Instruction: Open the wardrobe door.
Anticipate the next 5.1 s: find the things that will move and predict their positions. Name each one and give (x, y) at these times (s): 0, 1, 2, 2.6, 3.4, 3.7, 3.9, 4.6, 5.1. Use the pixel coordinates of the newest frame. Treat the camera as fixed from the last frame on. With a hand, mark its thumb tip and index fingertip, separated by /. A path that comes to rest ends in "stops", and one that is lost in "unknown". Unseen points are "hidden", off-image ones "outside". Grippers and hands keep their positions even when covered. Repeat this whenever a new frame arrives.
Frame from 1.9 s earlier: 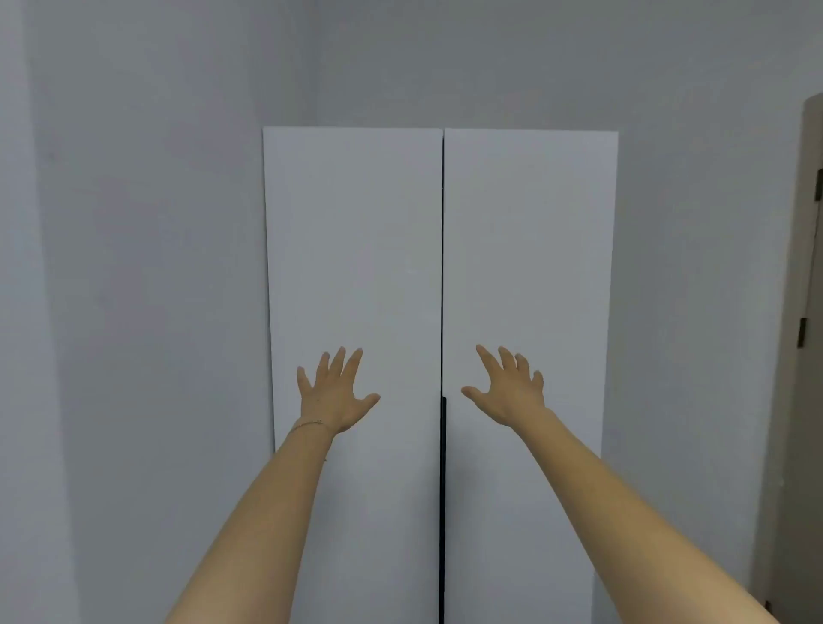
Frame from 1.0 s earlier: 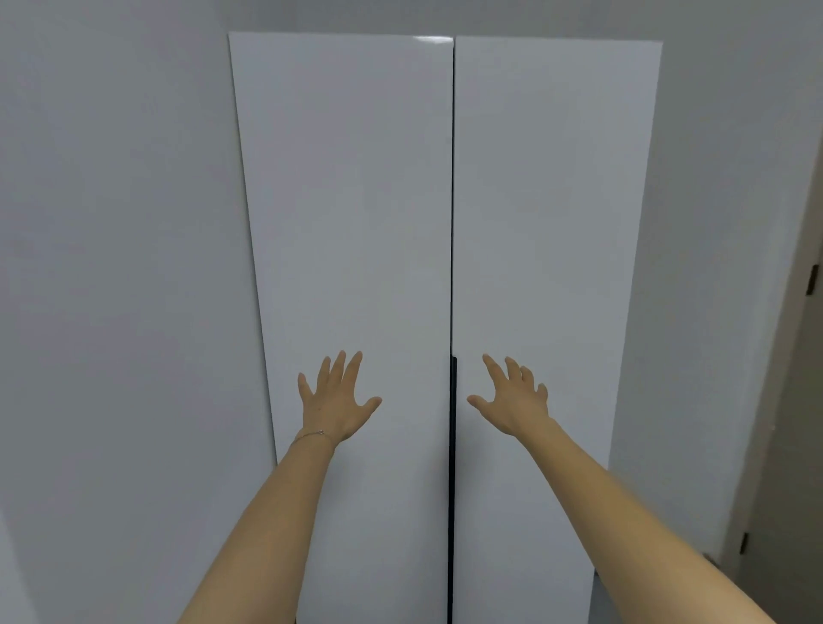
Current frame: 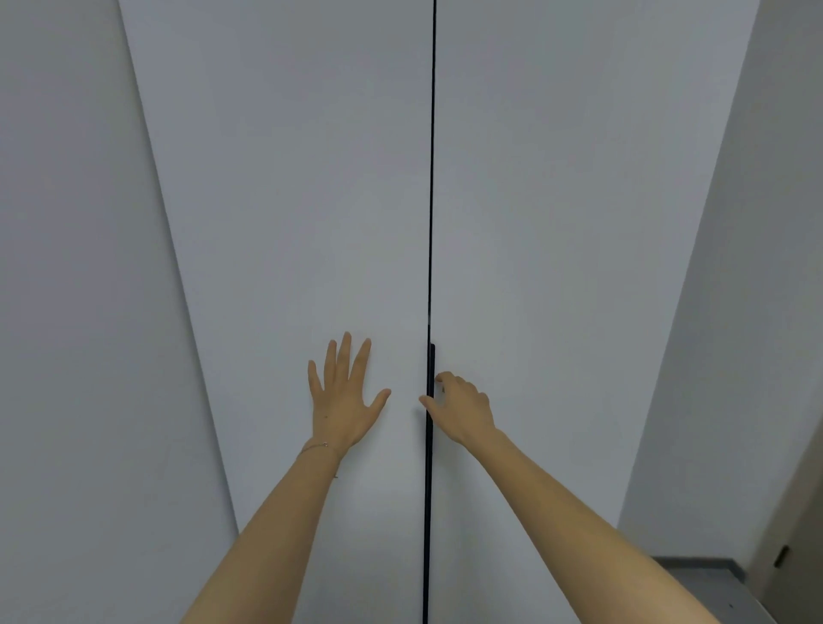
white wardrobe door with black handle: (559, 296) (569, 342) (680, 476) (788, 500) (727, 480) stops
plain white wardrobe door: (309, 296) (309, 296) (309, 296) (309, 296) (309, 296) (309, 296) (309, 296) (309, 296) (335, 373)
left hand: (387, 386)/(363, 340) (371, 440)/(342, 390) (560, 564)/(516, 480) outside/(673, 531) (656, 595)/(603, 506) (520, 547)/(483, 472) (458, 520)/(425, 452) (405, 422)/(383, 377) (384, 423)/(353, 382)
right hand: (422, 393)/(438, 379) (437, 414)/(446, 421) (694, 585)/(721, 609) outside outside (629, 586)/(641, 503) (547, 541)/(567, 472) (442, 423)/(444, 396) (424, 411)/(419, 400)

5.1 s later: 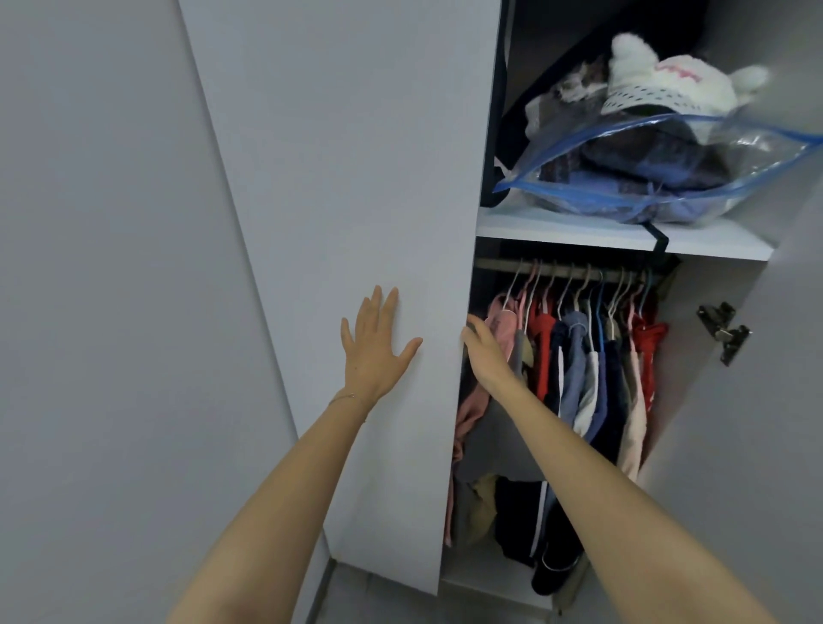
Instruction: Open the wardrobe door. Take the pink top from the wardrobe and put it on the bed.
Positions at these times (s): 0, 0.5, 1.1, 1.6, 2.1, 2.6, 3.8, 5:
plain white wardrobe door: (366, 277) (359, 300) (318, 334) (280, 336) (228, 344) (252, 384) stops
left hand: (417, 336)/(390, 291) (398, 374)/(361, 320) (287, 443)/(261, 385) (189, 454)/(199, 419) (62, 473)/(78, 454) (132, 476)/(83, 433) (403, 364)/(390, 328) (444, 338)/(437, 313)
right hand: (462, 329)/(459, 318) (435, 392)/(423, 379) (310, 475)/(306, 441) (271, 531)/(281, 470) (301, 528)/(323, 462) (314, 506)/(335, 443) (451, 369)/(469, 338) (500, 330)/(506, 328)

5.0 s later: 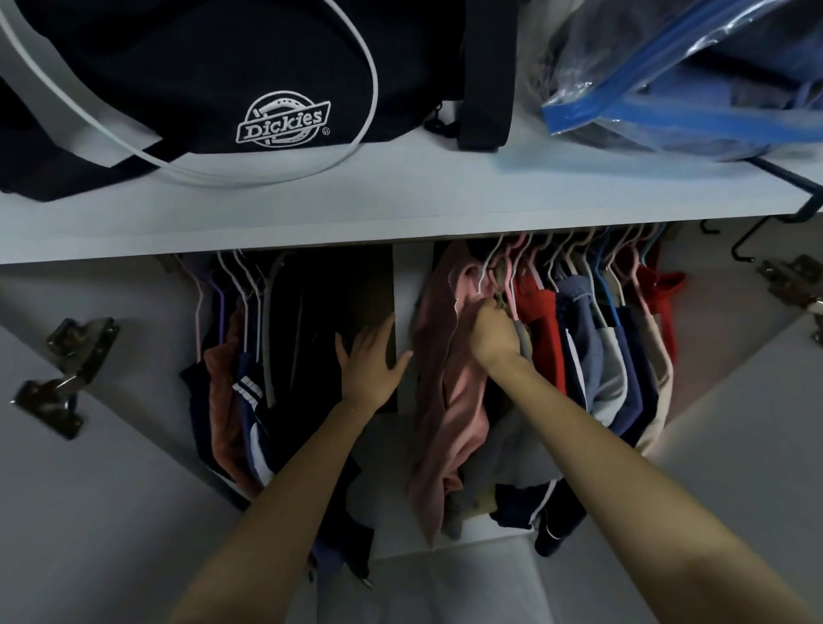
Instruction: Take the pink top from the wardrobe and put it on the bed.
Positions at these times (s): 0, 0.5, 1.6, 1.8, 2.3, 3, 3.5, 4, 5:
pink button-up top on a white hanger: (453, 386) (460, 411) (580, 598) outside outside hidden hidden hidden hidden
left hand: (410, 349)/(388, 312) (414, 337)/(403, 299) (640, 512)/(600, 465) outside/(726, 599) outside unknown
right hand: (484, 320)/(487, 311) (481, 301)/(490, 304) (799, 620)/(784, 591) outside unknown

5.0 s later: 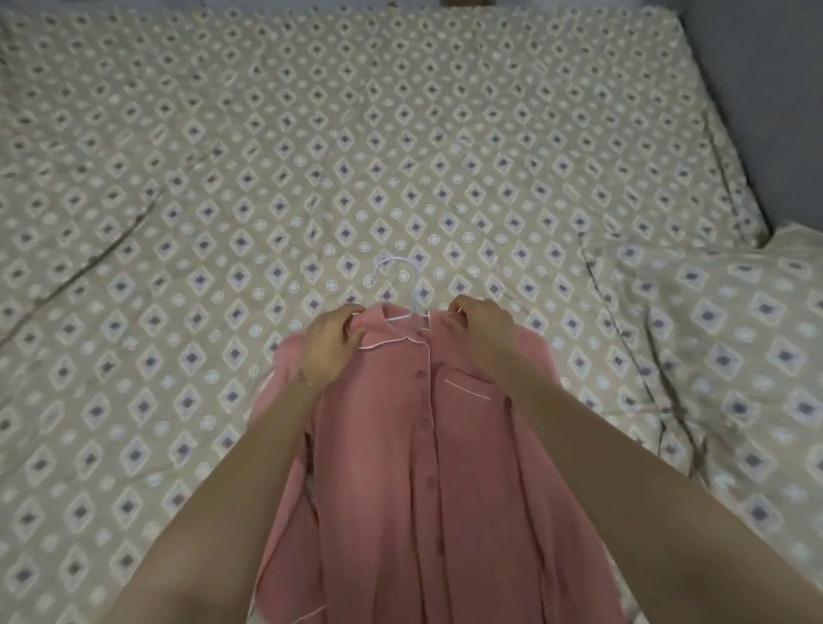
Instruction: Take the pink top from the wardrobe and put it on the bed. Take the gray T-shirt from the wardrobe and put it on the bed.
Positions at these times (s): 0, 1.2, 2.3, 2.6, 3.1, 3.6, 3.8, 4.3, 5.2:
pink button-up top on a white hanger: (424, 476) (408, 361) stops
left hand: (362, 329)/(363, 316) (221, 593)/(186, 477) unknown
right hand: (455, 318)/(453, 319) (340, 497)/(334, 407) unknown

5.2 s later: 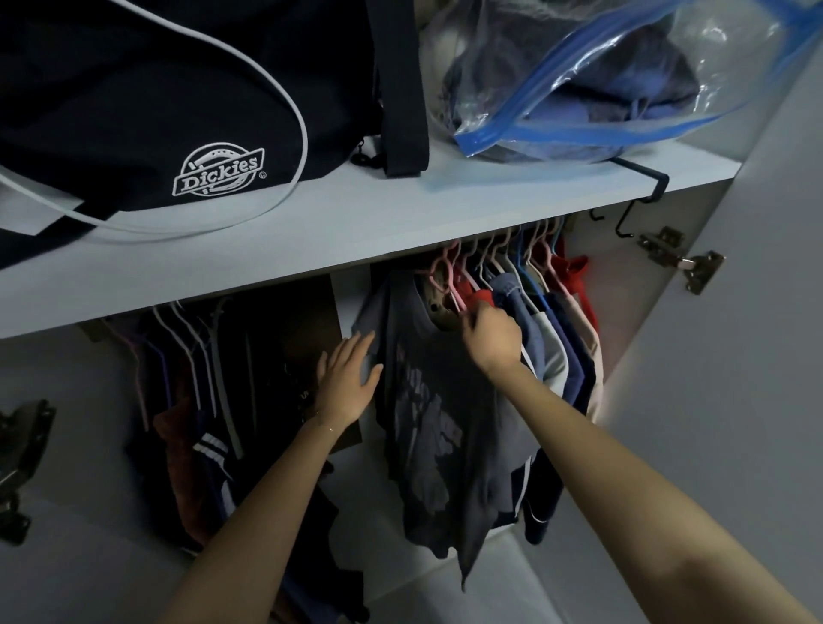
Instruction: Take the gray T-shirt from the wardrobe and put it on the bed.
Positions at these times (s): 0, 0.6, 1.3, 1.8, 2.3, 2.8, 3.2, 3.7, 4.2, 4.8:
gray printed T-shirt on a pink hanger: (444, 418) (466, 460) (553, 554) outside outside hidden hidden hidden hidden hidden
left hand: (377, 362)/(368, 331) (429, 351)/(419, 317) (593, 455)/(582, 457) outside unknown
right hand: (468, 311)/(477, 312) (520, 373)/(528, 381) (796, 585)/(798, 599) outside unknown

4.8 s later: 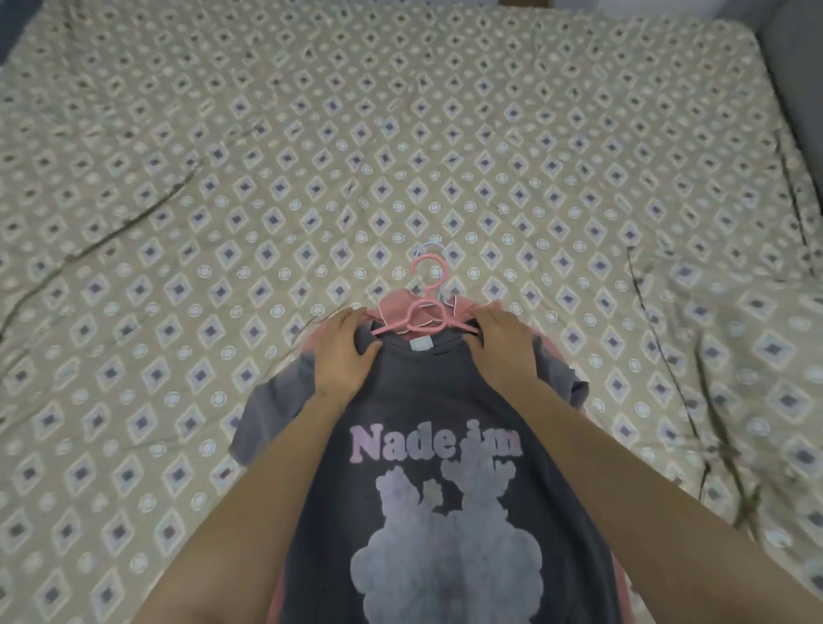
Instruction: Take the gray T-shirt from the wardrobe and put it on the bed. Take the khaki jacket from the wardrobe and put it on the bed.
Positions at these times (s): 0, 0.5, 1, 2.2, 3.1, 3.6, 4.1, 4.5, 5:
gray printed T-shirt on a pink hanger: (437, 489) (443, 507) (443, 507) hidden hidden hidden hidden hidden hidden
left hand: (375, 343)/(367, 316) (316, 413)/(290, 350) unknown
right hand: (471, 336)/(471, 320) (424, 411)/(434, 339) outside unknown

